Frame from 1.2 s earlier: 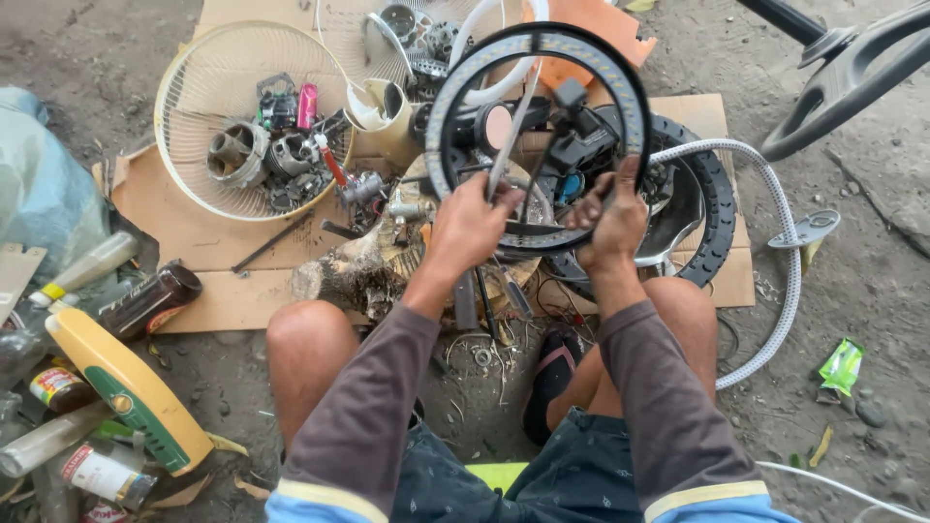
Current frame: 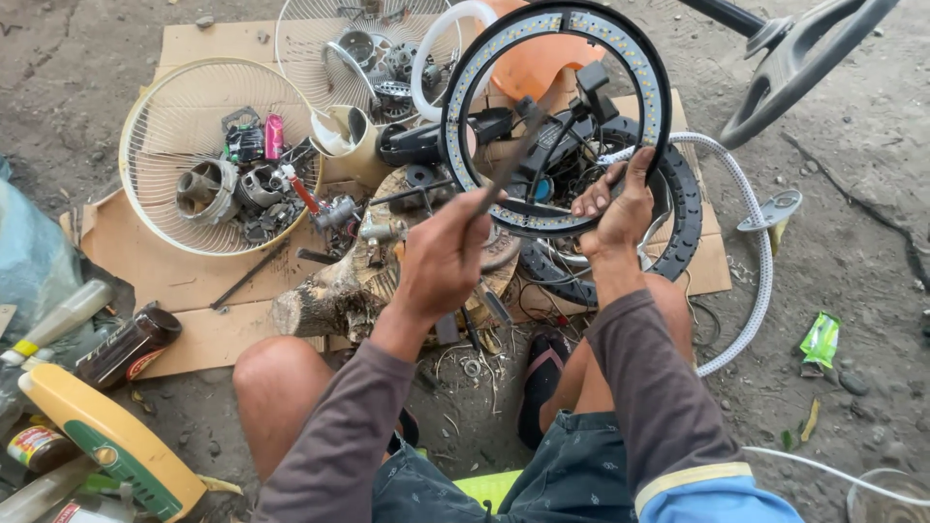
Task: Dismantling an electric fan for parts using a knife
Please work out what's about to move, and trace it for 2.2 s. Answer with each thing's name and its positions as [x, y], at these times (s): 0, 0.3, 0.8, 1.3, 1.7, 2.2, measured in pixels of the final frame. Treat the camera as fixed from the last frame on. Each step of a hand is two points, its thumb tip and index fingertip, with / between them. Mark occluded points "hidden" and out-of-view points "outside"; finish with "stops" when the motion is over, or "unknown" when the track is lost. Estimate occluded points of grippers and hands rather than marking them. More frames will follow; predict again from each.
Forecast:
black LED ring light: [555, 119] [543, 125] [465, 167] [490, 155] [511, 139] [517, 135]
steel knife: [511, 161] [476, 151] [454, 151] [456, 156] [525, 203] [538, 209]
left hand: [483, 213]/[505, 188] [477, 211]/[470, 206] [467, 192]/[458, 190] [458, 198]/[464, 199] [491, 226]/[505, 187] [485, 224]/[516, 177]
right hand: [661, 155]/[613, 181] [650, 157]/[604, 185] [577, 179]/[539, 215] [613, 179]/[560, 203] [641, 177]/[580, 197] [655, 183]/[593, 207]

